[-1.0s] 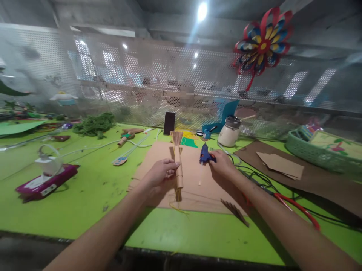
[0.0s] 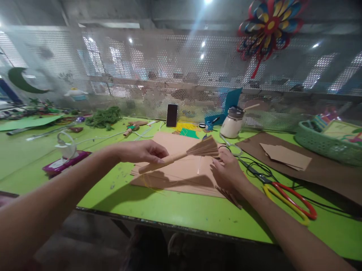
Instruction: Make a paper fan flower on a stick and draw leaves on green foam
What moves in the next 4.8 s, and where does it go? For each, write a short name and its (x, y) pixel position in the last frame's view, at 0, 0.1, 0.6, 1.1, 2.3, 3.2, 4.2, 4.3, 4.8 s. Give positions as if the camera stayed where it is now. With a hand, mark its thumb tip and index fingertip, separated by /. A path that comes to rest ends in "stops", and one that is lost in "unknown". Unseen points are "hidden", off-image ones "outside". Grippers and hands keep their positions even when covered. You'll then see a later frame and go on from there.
brown pleated paper fan on a stick with yellow string: (178, 157) (180, 163) (184, 174) (184, 172) (186, 176) stops
left hand: (163, 168)/(166, 166) (161, 172)/(166, 170) (169, 174)/(175, 173) (171, 171)/(177, 171) (171, 172)/(170, 178) (169, 175)/(168, 179) unknown
right hand: (215, 160)/(211, 159) (215, 160)/(211, 159) (217, 158)/(214, 158) (219, 155)/(217, 155) (214, 158)/(211, 160) (209, 159)/(206, 163) (206, 163)/(204, 168) (206, 163)/(204, 168) (194, 176)/(193, 177)

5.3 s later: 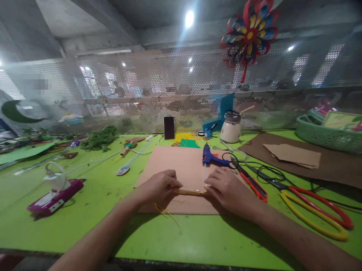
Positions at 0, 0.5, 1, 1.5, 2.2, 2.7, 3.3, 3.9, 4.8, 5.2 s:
brown pleated paper fan on a stick with yellow string: (193, 193) (194, 192) (194, 192) (194, 192) (195, 192) (195, 192) (195, 192) (192, 187) (191, 179) (189, 175)
left hand: (180, 189)/(182, 193) (181, 189)/(183, 191) (181, 190)/(183, 190) (182, 189)/(183, 191) (179, 190)/(183, 192) (180, 191)/(182, 193) (180, 189)/(183, 191) (176, 188)/(178, 187) (176, 185)/(176, 185) (174, 183)/(174, 182)
right hand: (206, 186)/(206, 190) (208, 183)/(207, 188) (209, 183)/(208, 189) (209, 182)/(208, 188) (211, 181)/(210, 187) (210, 181)/(210, 187) (214, 175)/(211, 180) (217, 166)/(213, 176) (217, 172)/(209, 173) (215, 180)/(210, 176)

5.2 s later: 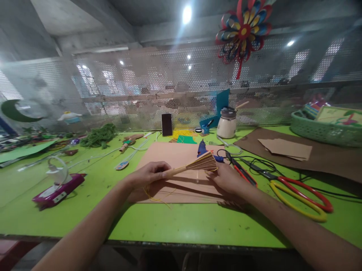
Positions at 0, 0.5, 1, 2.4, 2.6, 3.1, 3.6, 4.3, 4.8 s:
brown pleated paper fan on a stick with yellow string: (184, 169) (158, 143) hidden (146, 141) (155, 131) (145, 139) (145, 155) (166, 149) (168, 148)
left hand: (169, 175)/(170, 175) (156, 156)/(157, 153) unknown
right hand: (209, 173)/(205, 170) (207, 173)/(202, 168) (206, 174)/(201, 170) (207, 168)/(203, 171) (198, 168)/(192, 161) (142, 214)/(133, 233) outside (170, 195)/(163, 206) (168, 192)/(170, 202)

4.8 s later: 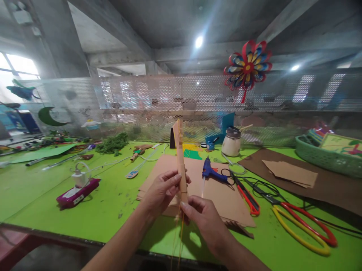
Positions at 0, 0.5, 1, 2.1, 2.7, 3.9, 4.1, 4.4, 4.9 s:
brown pleated paper fan on a stick with yellow string: (181, 164) (181, 165) (185, 166) (191, 170) (189, 168) (185, 166) (185, 165) (193, 171) (184, 171)
left hand: (183, 176)/(186, 174) (179, 176)/(186, 171) (187, 178)/(190, 175) (194, 182)/(195, 180) (193, 183)/(191, 180) (194, 177)/(192, 174) (195, 176)/(193, 173) (199, 181)/(199, 178) (191, 176)/(192, 175)
right hand: (180, 204)/(180, 214) (179, 223)/(169, 217) (188, 208)/(179, 209) (196, 205)/(184, 220) (191, 205)/(182, 218) (197, 212)/(189, 222) (195, 214)/(192, 226) (188, 216)/(193, 229) (199, 222)/(200, 216)

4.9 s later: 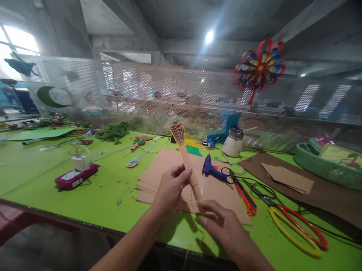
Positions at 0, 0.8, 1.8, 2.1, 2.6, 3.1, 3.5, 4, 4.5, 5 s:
brown pleated paper fan on a stick with yellow string: (187, 163) (190, 164) (191, 167) (187, 168) (182, 163) (195, 157) (196, 159) (199, 161) (188, 161) (181, 152)
left hand: (195, 170)/(195, 168) (192, 163)/(190, 175) unknown
right hand: (199, 214)/(199, 209) (195, 203)/(189, 216) (194, 202)/(184, 215) (190, 199)/(183, 213) (183, 209)/(179, 226) (198, 148)/(202, 155) (199, 148)/(202, 152) (211, 133)/(211, 137) (208, 171)/(204, 172) (183, 198)/(181, 201)

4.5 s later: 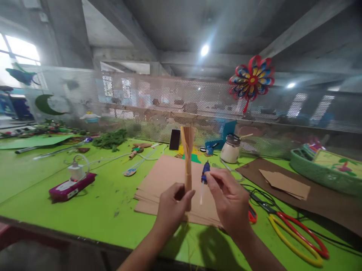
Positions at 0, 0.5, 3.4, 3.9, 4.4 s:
brown pleated paper fan on a stick with yellow string: (188, 169) (181, 160) (181, 147) (183, 148) (190, 157)
left hand: (193, 191)/(190, 196) (191, 176)/(187, 184) (193, 159)/(192, 165) (196, 163)/(195, 168) (203, 177)/(201, 183)
right hand: (209, 179)/(205, 180) (184, 207)/(182, 211) unknown

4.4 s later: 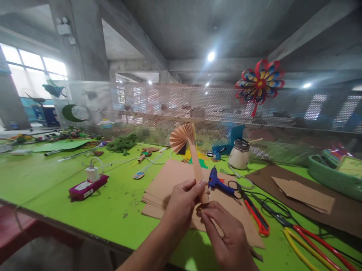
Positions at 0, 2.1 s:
brown pleated paper fan on a stick with yellow string: (196, 161) (177, 148)
left hand: (207, 181)/(207, 188) (193, 172)/(193, 177)

